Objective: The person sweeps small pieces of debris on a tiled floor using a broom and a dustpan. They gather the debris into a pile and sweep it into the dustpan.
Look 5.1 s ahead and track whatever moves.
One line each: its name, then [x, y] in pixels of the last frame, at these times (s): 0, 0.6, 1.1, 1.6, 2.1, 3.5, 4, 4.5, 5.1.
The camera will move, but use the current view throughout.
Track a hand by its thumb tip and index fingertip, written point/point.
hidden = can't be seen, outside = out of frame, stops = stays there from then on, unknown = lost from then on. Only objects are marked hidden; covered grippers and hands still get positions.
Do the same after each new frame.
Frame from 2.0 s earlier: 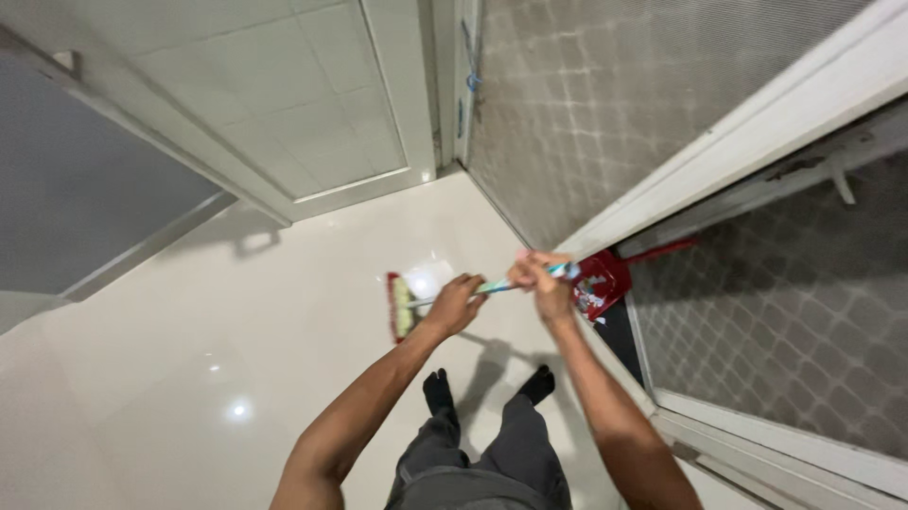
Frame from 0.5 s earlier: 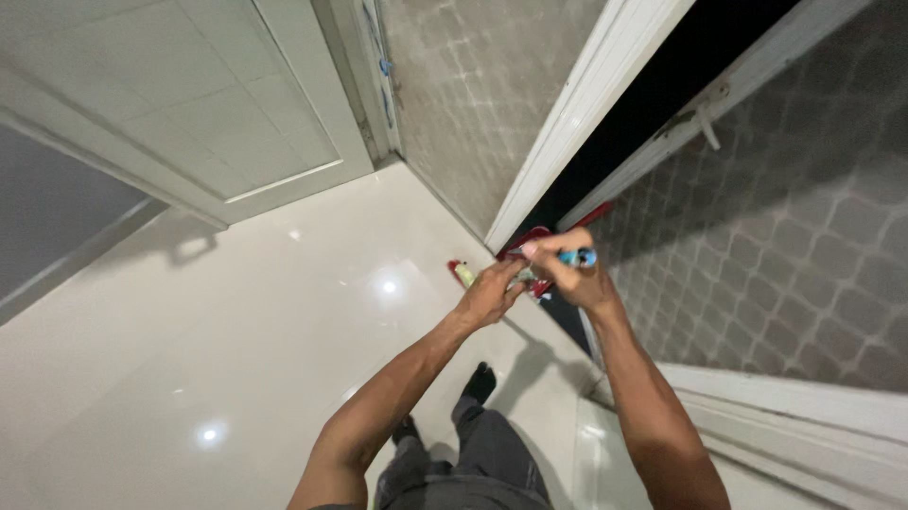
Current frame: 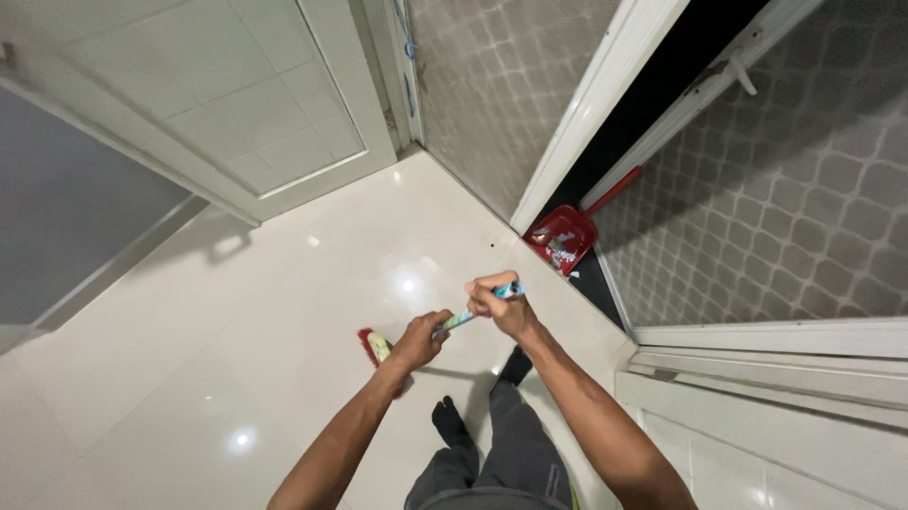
broom with red bristles and colorful handle: [426, 331] [544, 273] [636, 226] [644, 183] [635, 275] [725, 332] [666, 318] [641, 221] [664, 352]
left hand: [448, 331]/[454, 317] [550, 283]/[556, 270] [624, 240]/[634, 228] [745, 117]/[771, 110] [773, 171]/[729, 187] [823, 311]/[791, 321] [730, 283]/[706, 285] [731, 186]/[710, 182] [747, 272]/[709, 277]
right hand: [471, 286]/[490, 310] [570, 241]/[580, 261] [676, 185]/[684, 192] [633, 196]/[632, 190] [600, 287]/[595, 294] [641, 311]/[649, 311] [609, 301]/[611, 298] [591, 228]/[594, 225] [628, 333]/[629, 344]

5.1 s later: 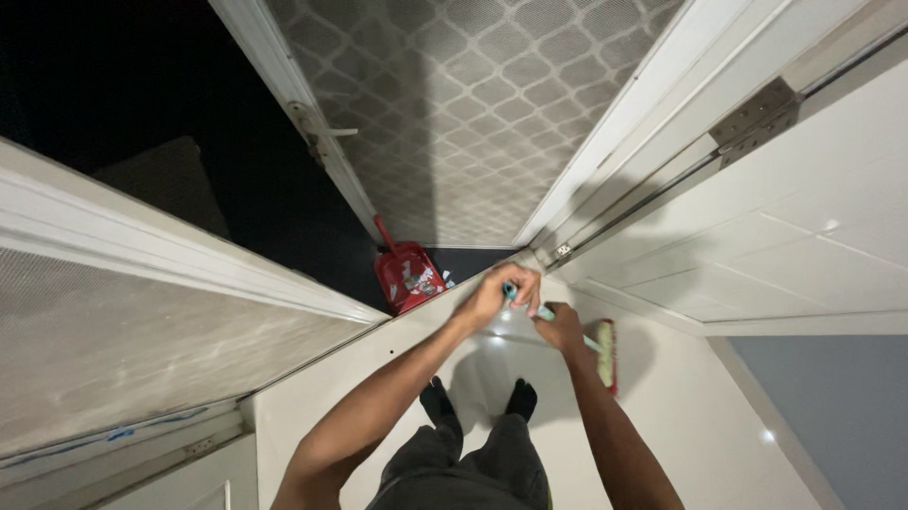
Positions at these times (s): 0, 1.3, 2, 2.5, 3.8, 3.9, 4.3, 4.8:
broom with red bristles and colorful handle: [565, 326] [672, 353] [696, 357] [534, 305] [448, 293] [427, 292] [500, 307] [735, 416]
left hand: [524, 270]/[516, 301] [698, 317]/[677, 337] [681, 319]/[664, 338] [518, 296]/[504, 311] [423, 291]/[412, 303] [430, 292]/[415, 298] [479, 285]/[466, 298] [735, 375]/[704, 381]
right hand: [531, 314]/[540, 311] [615, 336]/[621, 326] [635, 339]/[642, 331] [487, 304]/[486, 298] [419, 303]/[415, 292] [410, 295]/[407, 287] [469, 300]/[472, 295] [668, 381]/[675, 380]

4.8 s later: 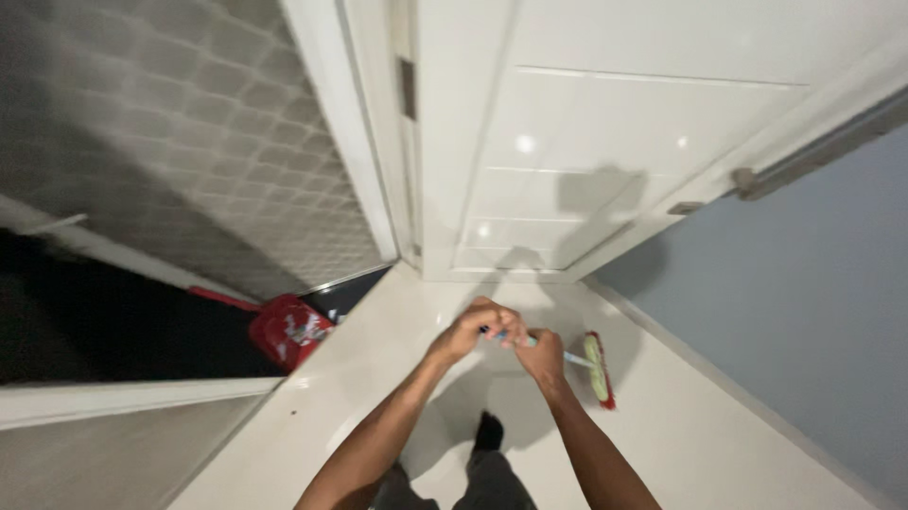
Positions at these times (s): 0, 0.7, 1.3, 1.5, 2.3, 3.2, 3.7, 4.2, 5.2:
broom with red bristles and colorful handle: [550, 351] [613, 326] [467, 328] [387, 340] [307, 406] [422, 423] [188, 417] [289, 459] [309, 470]
left hand: [499, 320]/[481, 335] [571, 317]/[564, 334] [417, 340]/[406, 355] [326, 357]/[320, 373] [206, 422]/[214, 434] [346, 390]/[339, 408] [102, 434]/[91, 439] [200, 457]/[189, 470] [240, 457]/[224, 466]
right hand: [514, 338]/[522, 334] [572, 326]/[580, 320] [450, 336]/[454, 329] [377, 345]/[378, 337] [296, 394]/[310, 385] [394, 402]/[407, 405] [208, 386]/[201, 376] [299, 409]/[314, 410] [311, 423]/[322, 425]

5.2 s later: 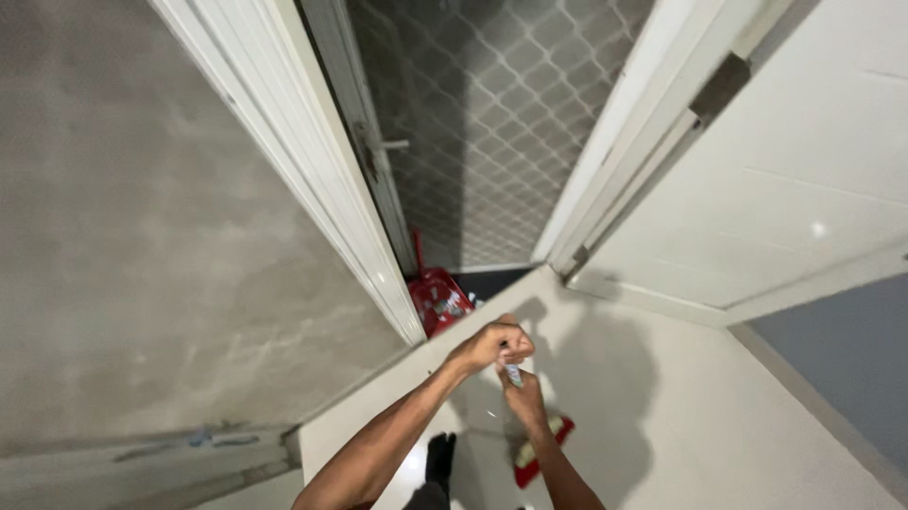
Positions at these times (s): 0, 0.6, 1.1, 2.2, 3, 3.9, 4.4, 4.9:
broom with red bristles and colorful handle: [522, 394] [448, 317] [594, 479] [434, 317] [545, 463] [472, 404] [421, 337] [500, 503]
left hand: [518, 344]/[497, 350] [444, 299]/[425, 303] [588, 369]/[575, 408] [435, 304]/[425, 307] [539, 380]/[525, 400] [471, 347]/[452, 357] [419, 351]/[405, 350] [501, 428]/[486, 446]
right hand: [498, 366]/[501, 373] [435, 312]/[436, 304] [568, 441]/[580, 461] [423, 309]/[431, 297] [520, 424]/[531, 450] [462, 374]/[464, 388] [453, 334]/[452, 330] [494, 452]/[501, 469]

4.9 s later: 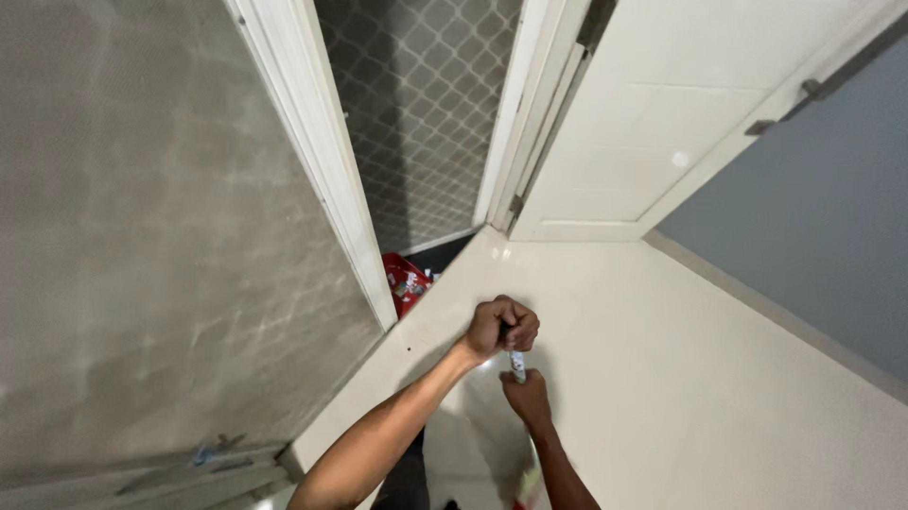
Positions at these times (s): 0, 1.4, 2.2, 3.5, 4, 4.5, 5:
broom with red bristles and colorful handle: [524, 399] [430, 268] [425, 332] [370, 472] [344, 394] [355, 383] [372, 386]
left hand: [513, 318]/[504, 336] [436, 242]/[437, 248] [426, 339]/[392, 324] [383, 427]/[370, 419] [369, 365]/[355, 359] [381, 356]/[368, 352] [401, 350]/[389, 347]
right hand: [504, 375]/[514, 388] [419, 266]/[418, 259] [402, 279]/[428, 286] [375, 415]/[379, 418] [370, 337]/[374, 343] [377, 330]/[380, 337] [398, 323]/[404, 320]

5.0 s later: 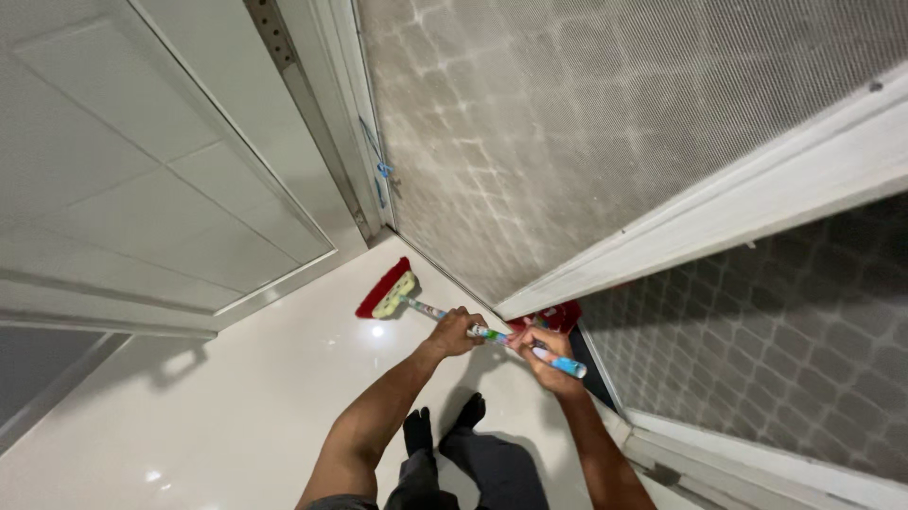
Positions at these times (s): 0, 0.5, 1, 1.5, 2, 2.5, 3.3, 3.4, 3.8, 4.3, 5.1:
broom with red bristles and colorful handle: [447, 319] [512, 345] [595, 335] [526, 386] [482, 408] [600, 351] [535, 440] [522, 451] [568, 401] [666, 302] [716, 394]
left hand: [481, 342]/[483, 329] [531, 354]/[544, 341] [607, 343]/[611, 328] [543, 375]/[544, 359] [497, 395]/[496, 381] [602, 345]/[604, 332] [550, 417]/[548, 400] [533, 430]/[533, 412] [574, 394]/[574, 380] [653, 316]/[649, 302] [809, 351]/[837, 334]
right hand: [517, 342]/[520, 349] [599, 333]/[601, 342] [659, 319]/[660, 330] [613, 331]/[620, 347] [545, 353]/[555, 380] [659, 314]/[675, 344] [621, 373]/[629, 401] [599, 389]/[607, 414] [636, 344]/[647, 372] [730, 260]/[735, 291] [706, 360]/[706, 360]

